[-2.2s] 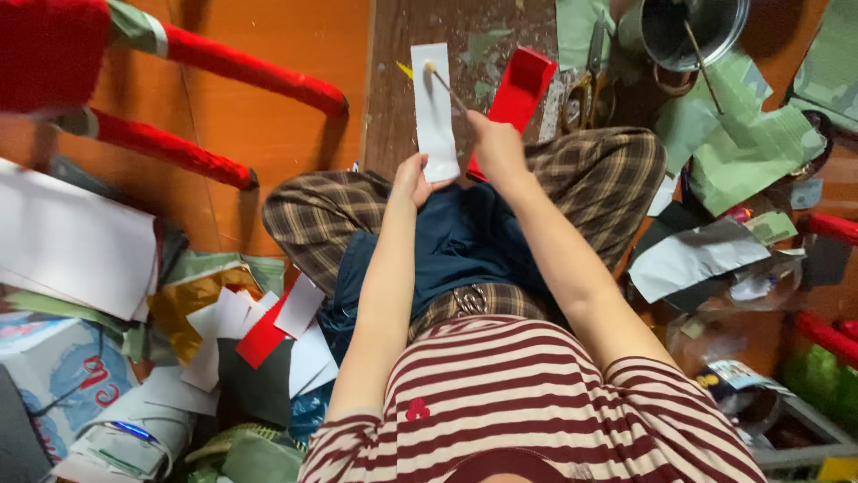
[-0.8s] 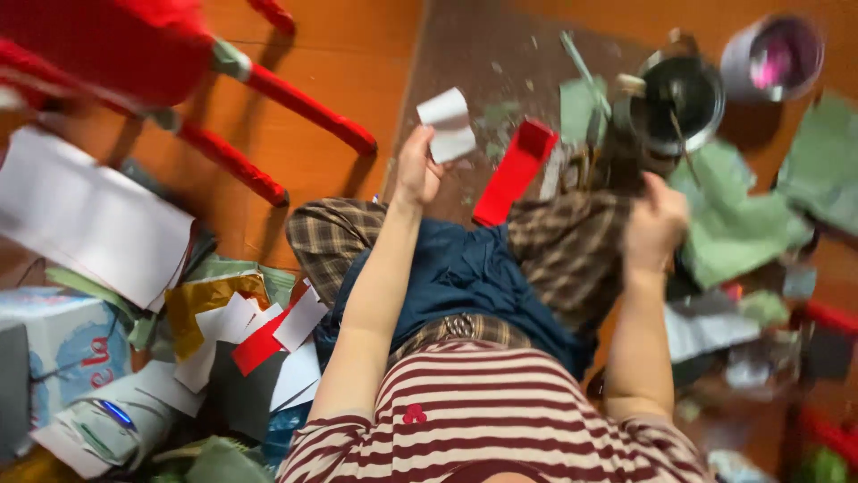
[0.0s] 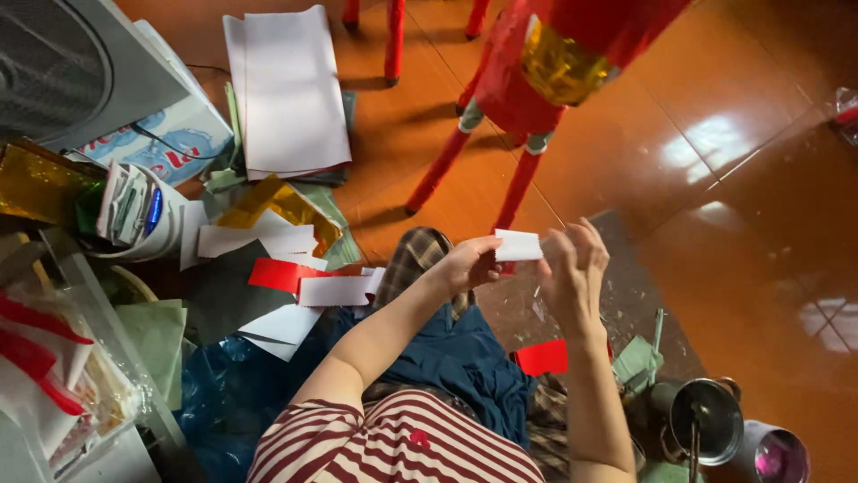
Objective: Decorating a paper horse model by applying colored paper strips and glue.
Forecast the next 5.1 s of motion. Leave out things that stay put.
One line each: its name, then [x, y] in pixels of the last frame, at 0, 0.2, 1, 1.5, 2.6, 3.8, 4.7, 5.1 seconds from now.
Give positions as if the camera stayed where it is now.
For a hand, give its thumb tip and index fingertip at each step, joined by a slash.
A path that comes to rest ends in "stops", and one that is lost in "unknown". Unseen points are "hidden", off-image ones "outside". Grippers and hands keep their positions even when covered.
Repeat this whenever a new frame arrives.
red paper strip with white back: [517, 247] [512, 224] [565, 98] [587, 42] [560, 39] [564, 42] [574, 33] [594, 31]
left hand: [502, 240]/[516, 246] [496, 224]/[519, 235] [447, 57]/[464, 47] outside outside outside outside [587, 33]/outside
right hand: [547, 254]/[561, 236] [534, 237]/[536, 232] [707, 124]/[699, 106] [660, 77]/[654, 57] [631, 49]/[630, 35] [655, 82]/[668, 41] [614, 80]/[651, 42] [600, 57]/[650, 30]

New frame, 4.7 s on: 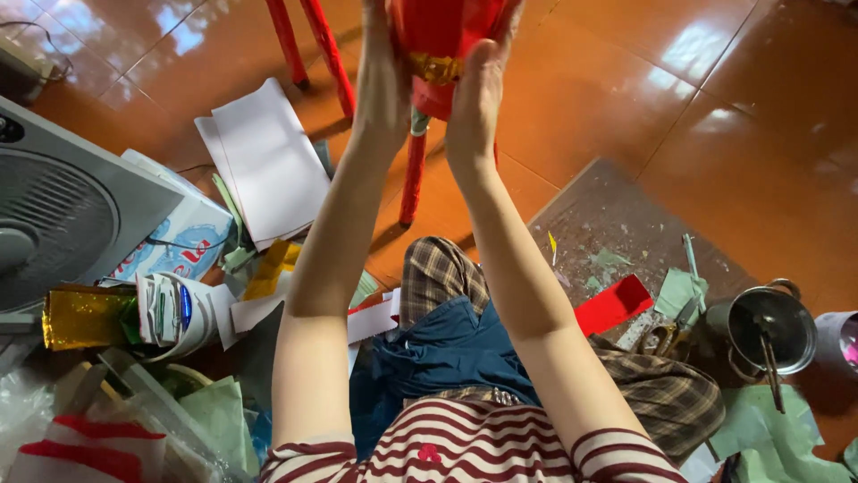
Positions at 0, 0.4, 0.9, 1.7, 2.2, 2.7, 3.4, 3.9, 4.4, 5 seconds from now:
red paper horse model: [436, 86] [435, 86] [434, 83] [432, 88] [433, 94] [430, 95] [433, 96] [438, 103] [427, 98] [432, 106]
red paper strip with white back: [440, 27] [453, 19] [454, 30] [455, 34] [458, 38] [454, 42] [449, 50] [432, 50] [428, 48] hidden
left hand: outside [438, 24]/outside [426, 23]/outside [419, 19]/outside [433, 25]/outside [430, 23]/outside [421, 26]/[434, 17] [351, 7]/[413, 5] [369, 21]/[411, 19] [344, 41]/[387, 30]
right hand: [488, 53]/[516, 7] [467, 39]/outside [502, 41]/outside [500, 42]/[482, 3] [490, 42]/[480, 31] [482, 47]/[466, 30] [478, 47]/[453, 39] [517, 44]/[507, 12] [506, 49]/[491, 8] [520, 60]/[495, 53]

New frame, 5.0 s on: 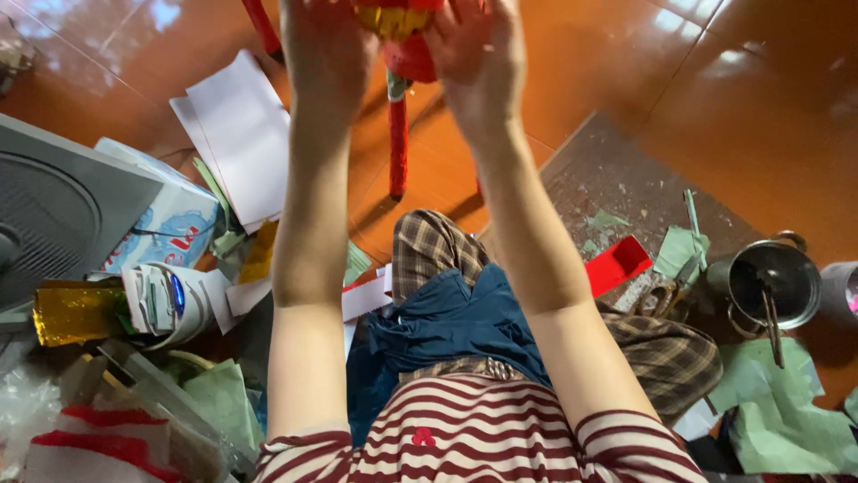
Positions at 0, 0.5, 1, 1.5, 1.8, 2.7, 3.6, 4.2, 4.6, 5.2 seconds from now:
red paper horse model: [410, 54] [386, 54] [411, 45] [546, 34] [551, 37] [562, 147] [530, 124] stops
white printed sheet: hidden hidden hidden hidden hidden hidden [300, 299] [300, 299] [311, 299] [303, 322]
white printed sheet with chart: hidden hidden hidden hidden hidden hidden hidden [328, 337] [329, 337] [344, 383]
left hand: outside [455, 159]/[430, 140] [442, 121]/[430, 112] [425, 120]/[434, 106] [450, 69]/[456, 41] [536, 174]/[548, 192] [331, 235]/[323, 230] [273, 330]/[277, 342] [318, 339]/[316, 342] [275, 380]/[271, 382]
right hand: outside [660, 304]/[641, 285] [624, 275]/[615, 259] [543, 231]/[548, 200] [550, 209]/[555, 198] [623, 299]/[616, 275] [615, 258]/[625, 244] [607, 243]/[618, 226] [614, 242]/[618, 233] [602, 252]/[604, 240]

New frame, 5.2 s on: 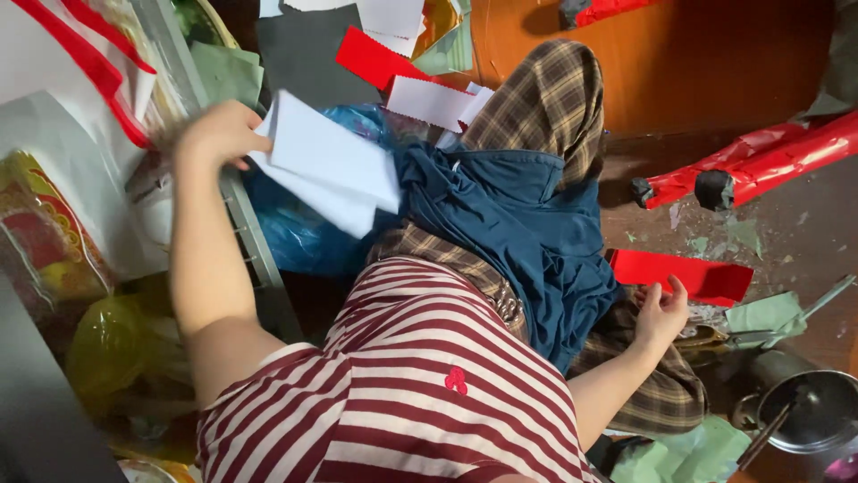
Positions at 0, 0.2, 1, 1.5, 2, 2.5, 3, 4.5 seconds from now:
white printed sheet: [332, 150] [367, 171] [555, 181] [543, 177] [539, 193] [508, 253] [584, 206] [653, 386]
white printed sheet with chart: [335, 204] [292, 123] [580, 125] [565, 134] [529, 142] outside [311, 118] [311, 118]
left hand: [270, 148]/[265, 145] [288, 92]/[282, 81] [462, 102]/[463, 100] [450, 116]/[464, 93] [492, 126]/[506, 98] outside [471, 140]/[480, 132] [571, 302]/[556, 289]
right hand: [656, 281]/[670, 273] [666, 284]/[685, 276] [525, 194]/[572, 159] [522, 175]/[576, 154] [525, 206]/[527, 192] [494, 262]/[498, 256] [593, 228]/[595, 226] [606, 282]/[590, 281]

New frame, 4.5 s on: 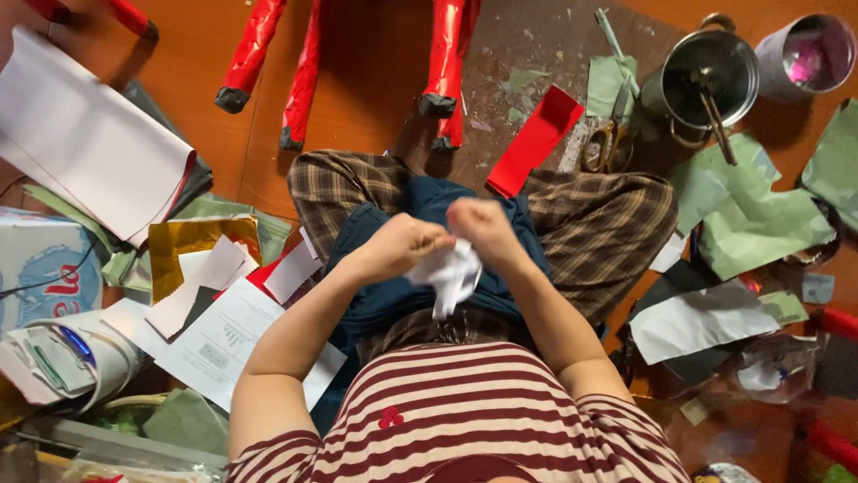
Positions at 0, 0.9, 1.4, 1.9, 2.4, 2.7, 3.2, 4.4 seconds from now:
red paper horse model: [445, 27] [445, 27] [445, 27] outside outside [381, 58] [491, 43] [461, 53]
white printed sheet: [449, 271] [450, 185] [308, 175] [331, 190] [339, 183] [369, 179] [478, 140] hidden
left hand: [447, 256]/[438, 258] [482, 198]/[455, 172] [332, 163]/[334, 165] [336, 177]/[335, 199] [361, 190]/[319, 182] [356, 207]/[359, 175] [477, 150]/[474, 136] [344, 89]/[322, 68]
right hand: [454, 214]/[451, 225] [471, 169]/[476, 175] [419, 192]/[397, 184] [434, 130]/[428, 62] [446, 84]/[464, 21] [597, 156]/[594, 111] [595, 161]/[584, 127] [578, 152]/[577, 114]

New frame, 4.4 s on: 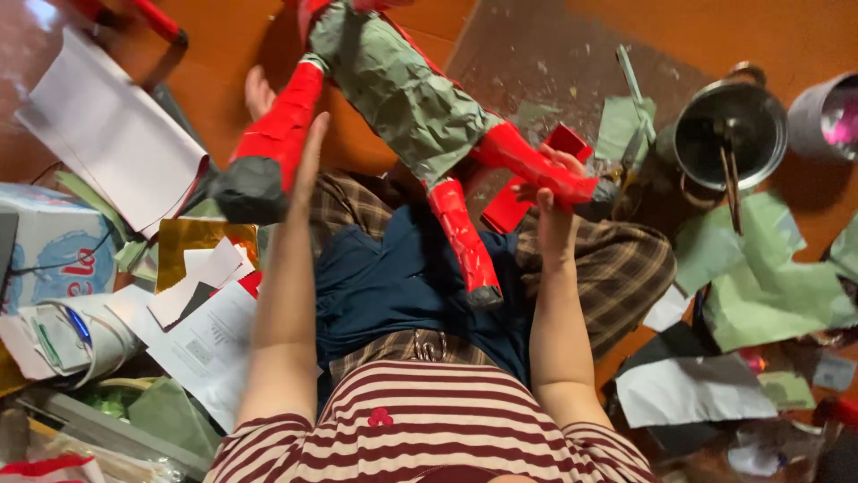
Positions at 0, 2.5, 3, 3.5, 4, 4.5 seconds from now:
red paper horse model: [402, 94] [412, 151] [430, 149] [396, 149] [384, 152] [393, 151]
left hand: [329, 114]/[308, 94] [253, 92]/[253, 75] [269, 88]/[259, 73] [222, 61]/[221, 33] [210, 75]/[193, 52] [209, 65]/[203, 45]

